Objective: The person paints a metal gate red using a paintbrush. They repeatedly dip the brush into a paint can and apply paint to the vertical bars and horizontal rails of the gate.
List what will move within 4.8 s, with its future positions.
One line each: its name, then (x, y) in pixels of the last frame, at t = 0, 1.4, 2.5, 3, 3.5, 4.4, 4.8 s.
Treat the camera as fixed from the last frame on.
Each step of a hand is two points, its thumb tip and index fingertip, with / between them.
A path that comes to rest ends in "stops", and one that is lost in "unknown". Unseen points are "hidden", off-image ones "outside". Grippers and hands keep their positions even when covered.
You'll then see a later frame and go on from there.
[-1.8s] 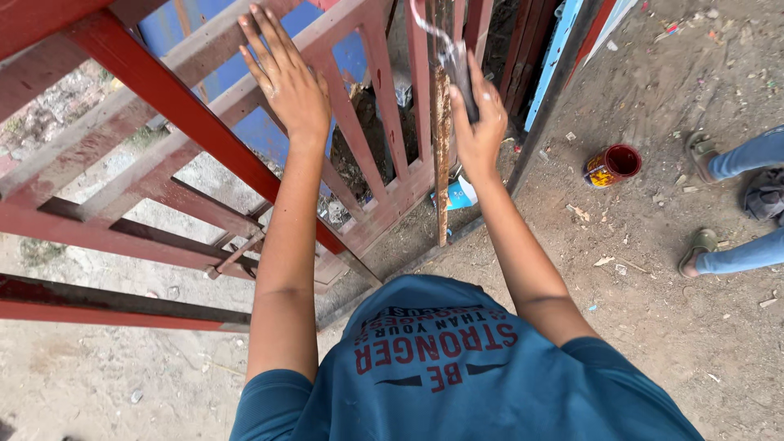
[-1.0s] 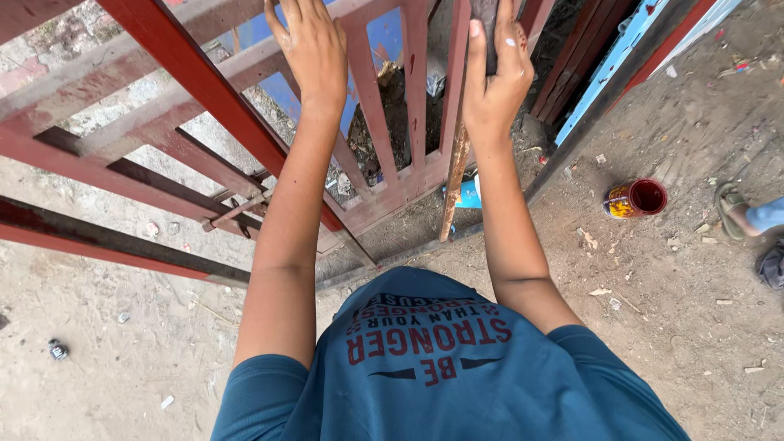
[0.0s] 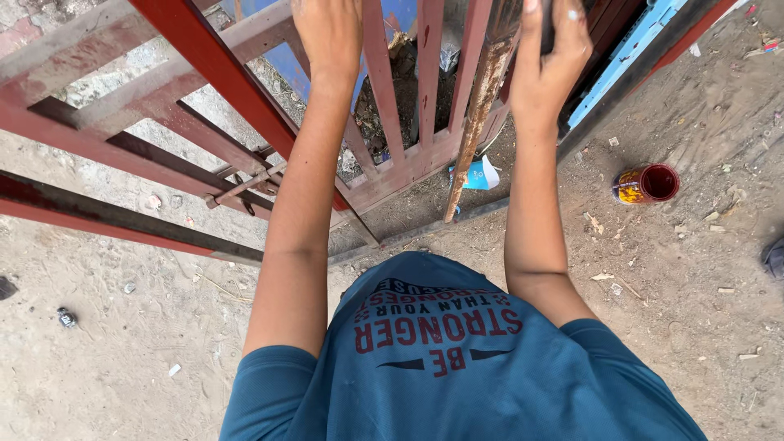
small red paint roller with grey handle: (546, 18) (537, 67) (500, 130) (514, 110) (521, 127) (485, 125) (510, 150)
left hand: outside (348, 55)/(341, 37) (382, 61)/(358, 46) (400, 106)/(377, 66) (408, 142)/(385, 111) (407, 154)/(389, 135) (403, 156)/(386, 139)
right hand: (528, 20)/outside (525, 70)/(552, 36) (501, 161)/(520, 136) (511, 142)/(529, 117) (516, 156)/(537, 133) (484, 152)/(503, 129) (511, 175)/(504, 170)

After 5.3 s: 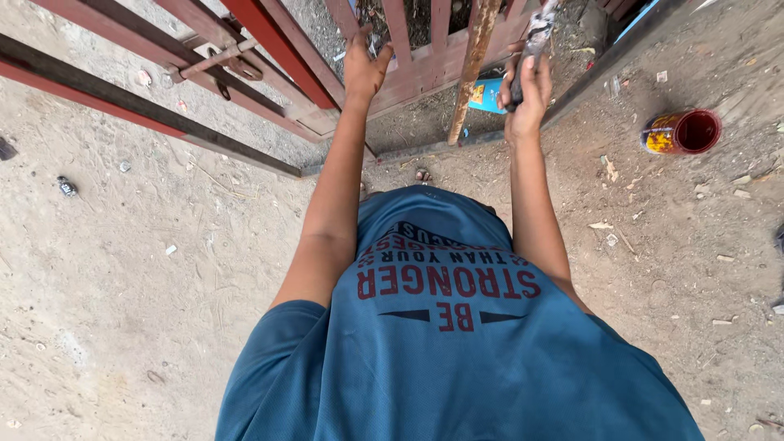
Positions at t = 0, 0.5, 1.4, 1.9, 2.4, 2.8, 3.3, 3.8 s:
small red paint roller with grey handle: (539, 27) (530, 38) (535, 29) (524, 92) (540, 81) (537, 99) (531, 90) (539, 97)
left hand: (389, 47)/(369, 26) (393, 43)/(372, 24) (393, 48)/(374, 27) (400, 46)/(384, 33) (406, 54)/(393, 44) (405, 56)/(393, 47) (405, 65)/(393, 45) (406, 77)/(394, 55)
right hand: (534, 59)/(516, 50) (535, 55)/(510, 64) (541, 50)/(515, 58) (535, 108)/(515, 117) (551, 92)/(529, 99) (547, 111)/(530, 122) (538, 106)/(523, 117) (547, 111)/(530, 123)

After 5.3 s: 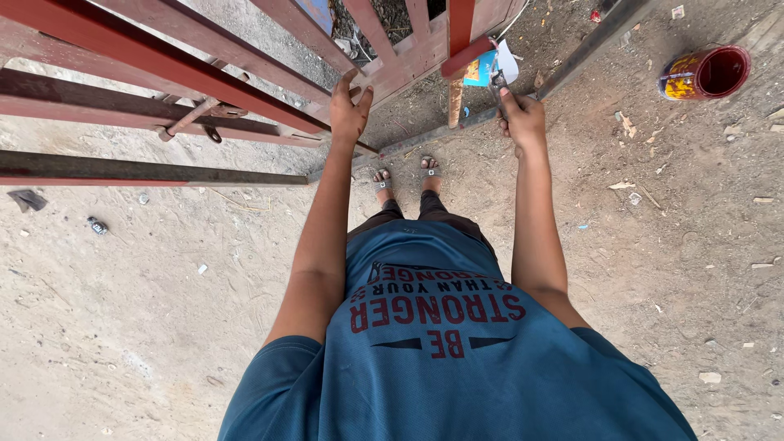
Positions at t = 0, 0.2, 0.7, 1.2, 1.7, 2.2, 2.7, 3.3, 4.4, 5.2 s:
small red paint roller with grey handle: (494, 74) (489, 58) outside outside (478, 12) outside outside outside outside outside
left hand: (370, 89)/(355, 70) (373, 85)/(358, 66) (370, 74)/(353, 53) (356, 67)/(342, 52) (344, 82)/(350, 74) (396, 90)/(404, 87) (441, 70)/(441, 70) (435, 53)/(429, 51) (451, 54)/(446, 49) (456, 38)/(452, 32)
right hand: (503, 90)/(497, 104) (504, 80)/(494, 94) (501, 12)/(477, 21) (525, 6)/outside (464, 73)/(465, 64) (565, 7)/(574, 2) outside outside outside outside

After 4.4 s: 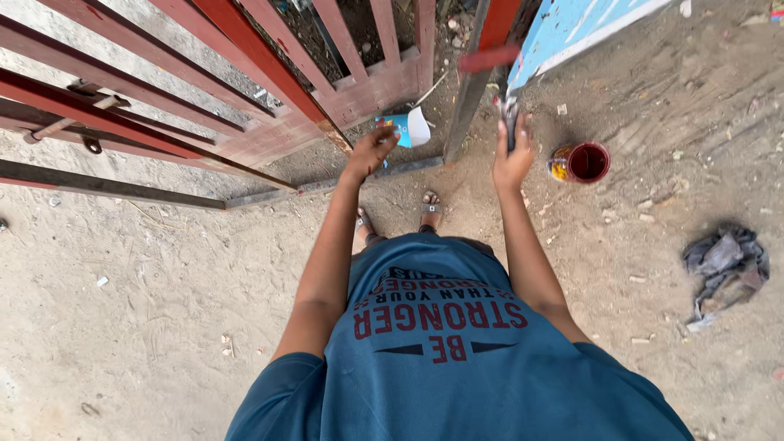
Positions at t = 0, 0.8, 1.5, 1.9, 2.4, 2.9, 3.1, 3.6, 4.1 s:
small red paint roller with grey handle: (506, 98) (520, 72) (509, 76) (497, 108) (486, 108) (501, 81) (488, 99) (472, 111) (380, 58)
left hand: (397, 135)/(393, 126) (402, 126)/(399, 116) (404, 124)/(400, 115) (423, 124)/(422, 114) (425, 127)/(422, 119) (421, 125)/(418, 117) (416, 126)/(413, 119) (386, 133)/(382, 124) (277, 129)/(276, 117)
right hand: (501, 122)/(521, 107) (513, 100)/(531, 83) (507, 101)/(522, 84) (496, 127)/(511, 115) (486, 129)/(496, 119) (498, 105)/(514, 91) (486, 121)/(498, 110) (481, 126)/(480, 136) (391, 95)/(394, 68)

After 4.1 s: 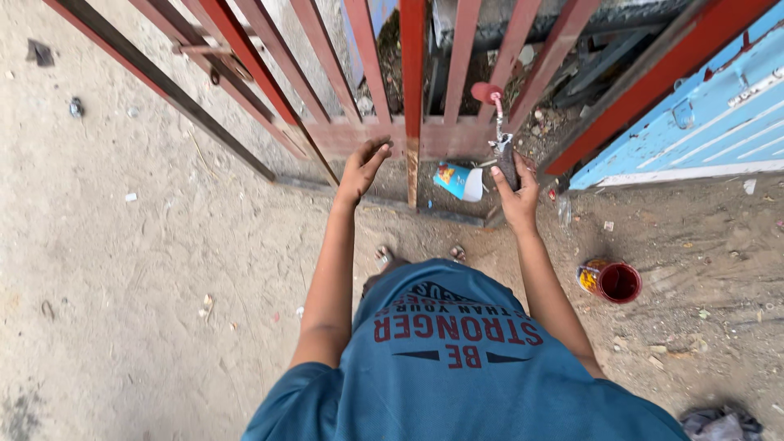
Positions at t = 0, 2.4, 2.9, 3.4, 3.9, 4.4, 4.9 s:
small red paint roller with grey handle: (501, 137) outside outside outside outside outside outside
left hand: (385, 149)/(387, 138) outside (376, 0)/outside (370, 10)/outside (369, 17)/(359, 4) stops
right hand: (495, 169)/(507, 150) outside outside unknown

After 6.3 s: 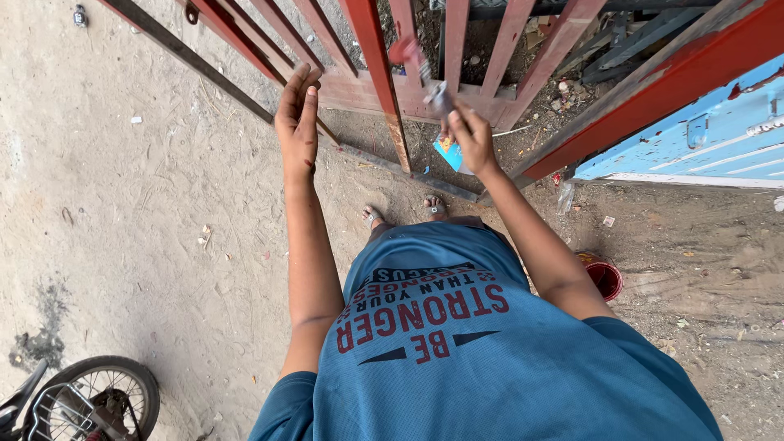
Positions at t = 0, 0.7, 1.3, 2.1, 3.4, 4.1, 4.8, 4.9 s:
small red paint roller with grey handle: (432, 89) (454, 61) (444, 55) (420, 67) (432, 79) (421, 111) (416, 117) (413, 117)
left hand: (312, 90)/(303, 65) (312, 95)/(304, 73) (308, 100)/(300, 79) (309, 100)/(300, 80) (311, 104)/(303, 83) (314, 103)/(309, 82) (325, 110)/(320, 90) (333, 111)/(328, 91)
right hand: (451, 110)/(441, 96) (468, 82)/(437, 93) (460, 65)/(437, 94) (439, 83)/(419, 111) (445, 89)/(431, 113) (435, 118)/(430, 143) (429, 137)/(438, 125) (426, 143)/(436, 127)

